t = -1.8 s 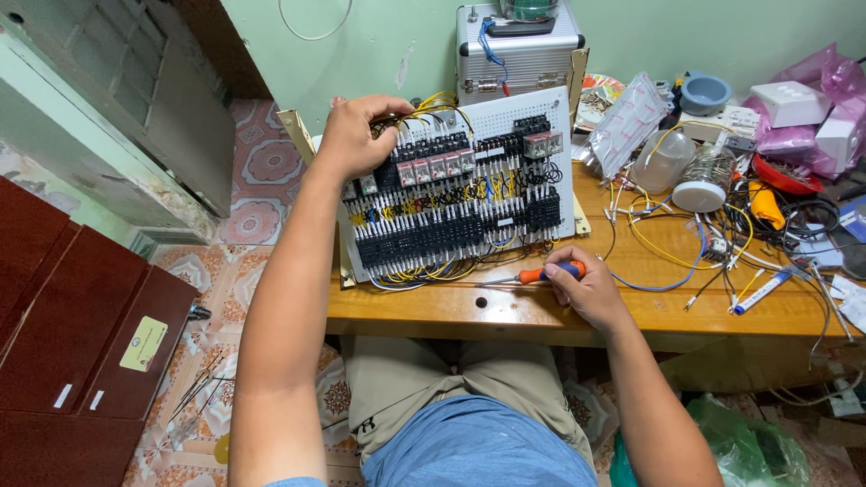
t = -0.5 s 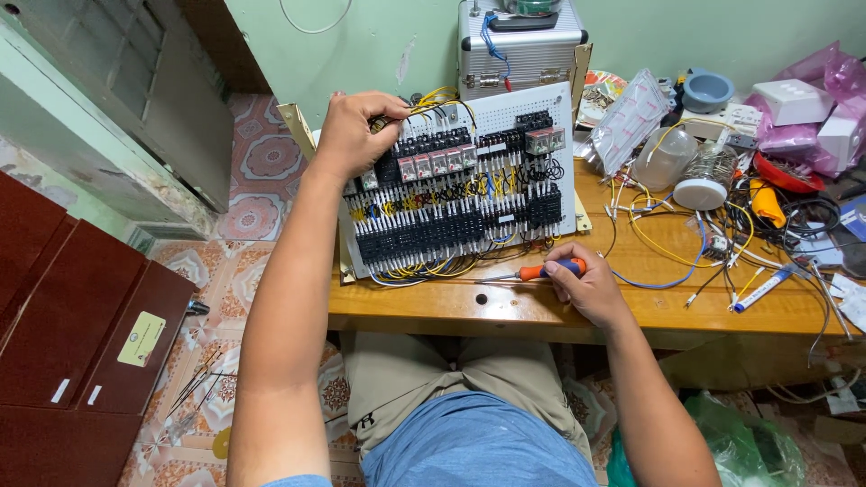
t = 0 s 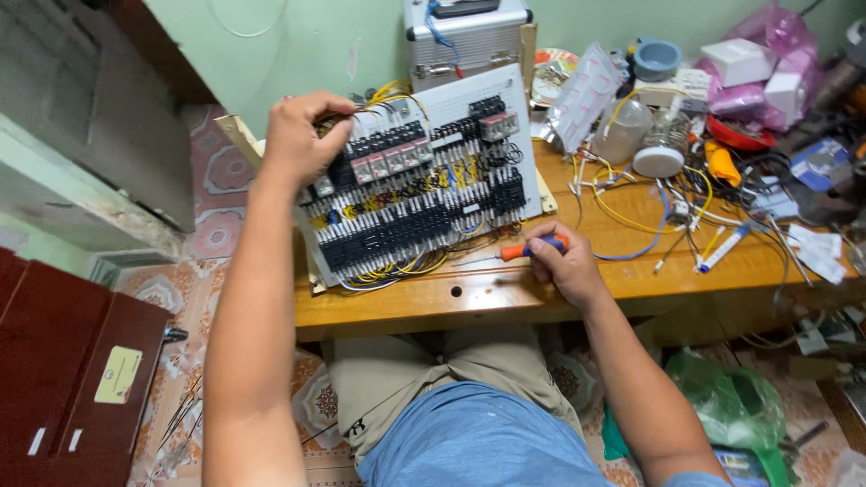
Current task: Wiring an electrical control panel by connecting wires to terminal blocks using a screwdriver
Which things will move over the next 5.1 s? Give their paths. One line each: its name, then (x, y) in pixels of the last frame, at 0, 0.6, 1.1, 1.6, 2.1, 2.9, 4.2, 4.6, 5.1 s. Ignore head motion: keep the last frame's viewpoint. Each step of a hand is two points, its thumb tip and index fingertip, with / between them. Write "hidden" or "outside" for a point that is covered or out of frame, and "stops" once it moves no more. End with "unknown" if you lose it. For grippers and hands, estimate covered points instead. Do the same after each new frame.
orange and blue screwdriver: (520, 250) (657, 222) (603, 192) (580, 189) (580, 194) (587, 193) (388, 73) (397, 112) (399, 122)
short black wire with white ends: (580, 210) (580, 210) (580, 210) (576, 236) (573, 235) (576, 238) (325, 99) (296, 95) (282, 108)
left hand: (348, 125)/(357, 113) (386, 113)/(401, 98) (373, 115)/(377, 101) (371, 117)/(377, 117) (372, 117)/(374, 123) (371, 115)/(371, 124) (373, 116)/(373, 114) (358, 107)/(350, 116) (351, 102)/(353, 115)
right hand: (532, 241)/(530, 241) (630, 226)/(638, 218) (589, 208)/(604, 188) (570, 203)/(579, 194) (569, 209)/(588, 194) (581, 207)/(593, 198) (375, 85)/(364, 72) (370, 128)/(376, 124) (363, 131)/(374, 135)

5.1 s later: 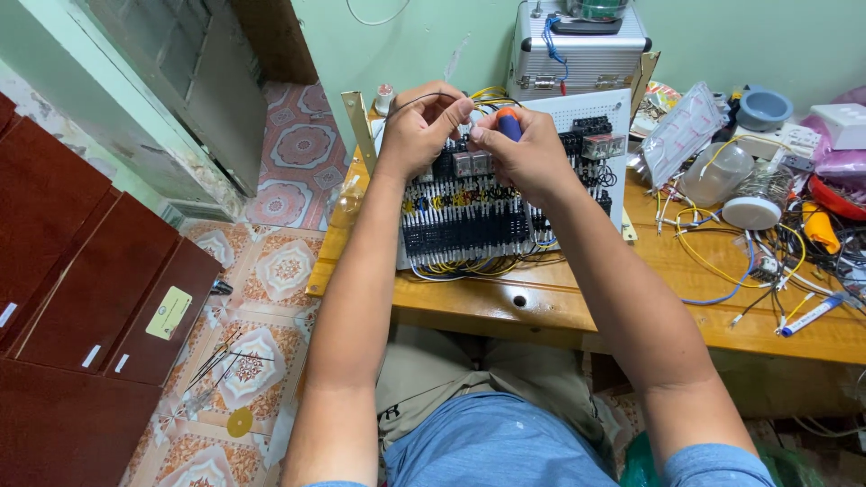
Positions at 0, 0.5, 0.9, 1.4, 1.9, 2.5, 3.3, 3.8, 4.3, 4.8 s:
orange and blue screwdriver: (509, 127) (506, 130) (550, 154) (621, 193) (629, 192) (628, 198) (524, 147) (509, 151) (498, 164) (495, 178)
short black wire with white ends: (433, 93) (433, 95) (429, 91) (432, 101) (435, 116) (442, 122) (445, 116) stops
left hand: (471, 101)/(468, 113) (475, 114)/(473, 112) (462, 104)/(463, 111) (461, 103)/(466, 108) (460, 108)/(465, 112) (456, 115)/(462, 123) (464, 114)/(465, 123) stops
right hand: (472, 129)/(481, 135) (471, 132)/(479, 139) (516, 135)/(512, 129) (600, 152)/(588, 151) (607, 156)/(593, 162) (620, 171)/(606, 145) (517, 146)/(529, 143) (494, 151)/(507, 149) (483, 162)/(483, 155) (471, 167)/(480, 159)

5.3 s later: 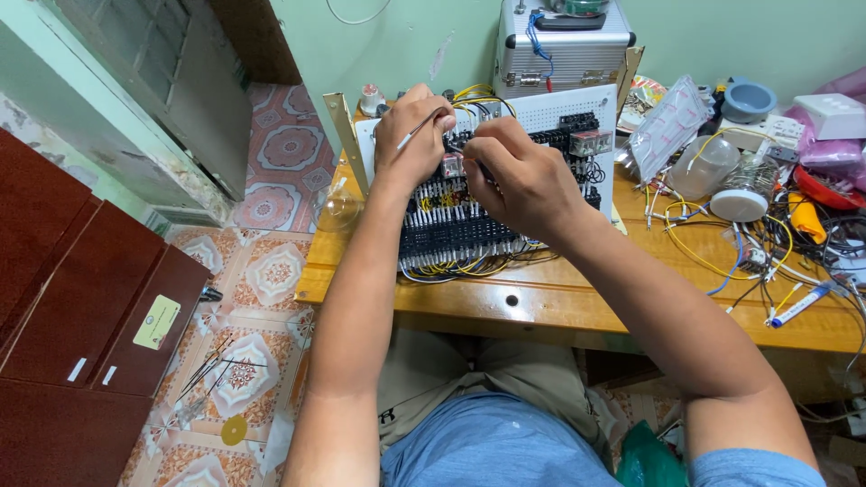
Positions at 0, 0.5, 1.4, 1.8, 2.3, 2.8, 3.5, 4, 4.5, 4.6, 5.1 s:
orange and blue screwdriver: (484, 170) (485, 173) (493, 188) (474, 157) (468, 158) (509, 171) (561, 189) (550, 271) (534, 280) stops
short black wire with white ends: (428, 119) (436, 125) (436, 127) (438, 125) (435, 127) (433, 128) (429, 92) (442, 56) (491, 76) (495, 87) (488, 98)
left hand: (441, 119)/(449, 128) (446, 115)/(446, 121) (446, 124)/(448, 128) (447, 124)/(448, 127) (448, 122)/(448, 127) (439, 124)/(450, 128) (444, 100)/(447, 101) (448, 73)/(451, 87) (490, 76)/(499, 72) (480, 85)/(501, 88) (463, 95)/(494, 104)
right hand: (473, 157)/(472, 155) (469, 158)/(471, 160) (483, 176)/(461, 161) (480, 174)/(459, 153) (450, 171)/(472, 139) (468, 170)/(451, 131) (575, 173)/(583, 168) (551, 257)/(554, 255) (531, 266)/(535, 262) stops

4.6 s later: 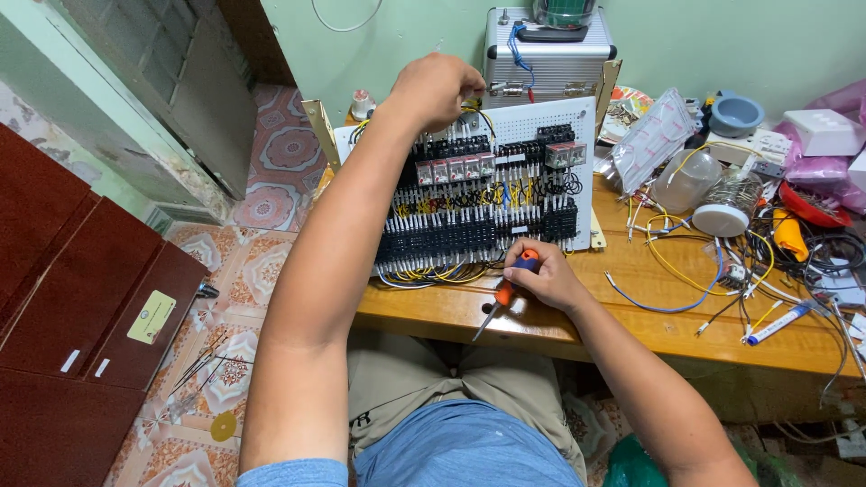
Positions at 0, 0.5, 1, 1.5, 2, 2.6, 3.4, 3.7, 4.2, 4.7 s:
orange and blue screwdriver: (509, 287) (506, 289) (505, 289) (505, 290) (506, 291) (506, 291) (504, 293) (504, 293) (520, 267) (528, 172)
short black wire with white ends: (474, 95) (468, 105) (474, 112) (475, 111) (473, 111) (465, 103) (482, 89) (482, 96) (480, 102) (491, 137)
left hand: (458, 92)/(480, 95) (442, 102)/(474, 111) (471, 121)/(474, 122) (478, 120)/(484, 119) (483, 122)/(484, 118) (473, 117)/(476, 112) (497, 90)/(508, 89) (496, 108)/(498, 106) (482, 104)/(495, 104) (487, 132)/(488, 137)
right hand: (506, 274)/(510, 269) (503, 276)/(507, 269) (501, 277)/(506, 270) (501, 277)/(505, 271) (501, 277)/(505, 272) (501, 278)/(505, 271) (500, 280)/(504, 272) (500, 280)/(504, 273) (517, 237)/(522, 248) (510, 143)/(516, 132)

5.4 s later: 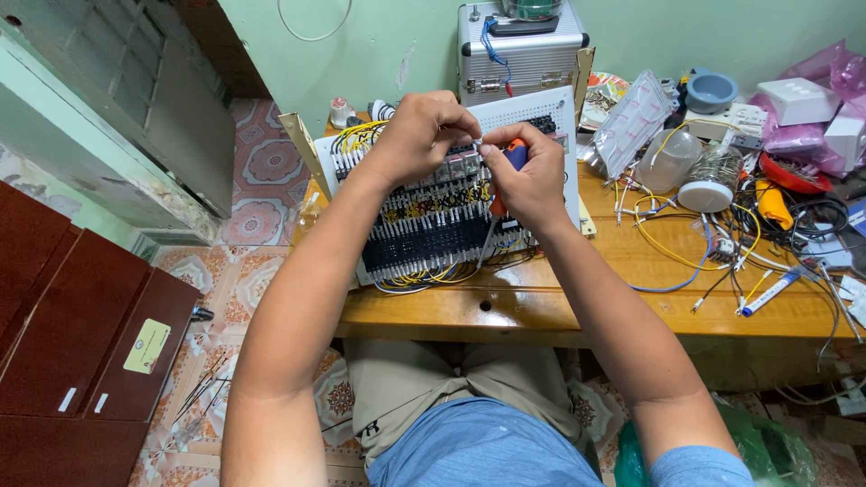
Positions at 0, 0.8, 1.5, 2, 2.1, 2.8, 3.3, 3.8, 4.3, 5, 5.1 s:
orange and blue screwdriver: (506, 183) (498, 189) (518, 194) (594, 251) (598, 262) (625, 286) (630, 291) (633, 293) (627, 286) (598, 166) (586, 160)
left hand: (473, 135)/(478, 139) (469, 132)/(468, 128) (465, 119)/(464, 121) (461, 102)/(457, 113) (462, 100)/(457, 109) (460, 101)/(460, 106) (460, 103)/(460, 108) (455, 102)/(458, 112) (458, 104)/(461, 112) (459, 110)/(467, 115) (457, 111)/(465, 115)
right hand: (487, 149)/(487, 142) (476, 142)/(484, 143) (507, 146)/(511, 137) (583, 198)/(589, 194) (586, 210)/(593, 206) (616, 232)/(624, 231) (622, 238)/(632, 235) (623, 240)/(633, 239) (627, 239)/(631, 237) (605, 171)/(618, 169) (593, 165)/(601, 162)

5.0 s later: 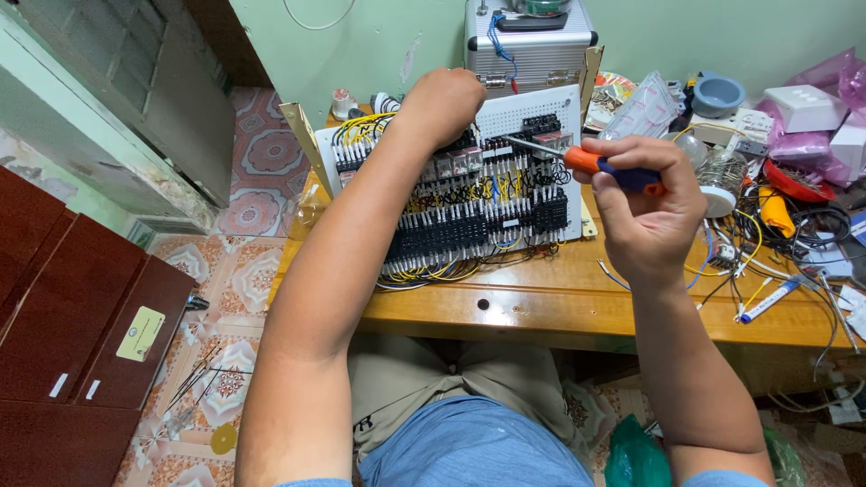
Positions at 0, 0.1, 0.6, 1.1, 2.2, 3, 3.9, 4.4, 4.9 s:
orange and blue screwdriver: (595, 164) (583, 157) (533, 147) (521, 145) (489, 157) hidden (480, 145) (539, 197) (552, 257)
right hand: (602, 169)/(616, 167) (591, 162)/(598, 159) (538, 154)/(535, 153) (523, 150)/(521, 151) (478, 161)/(492, 143) (492, 146)/(493, 135) (480, 148)/(486, 137) (549, 188)/(565, 178) (564, 243)/(569, 249)

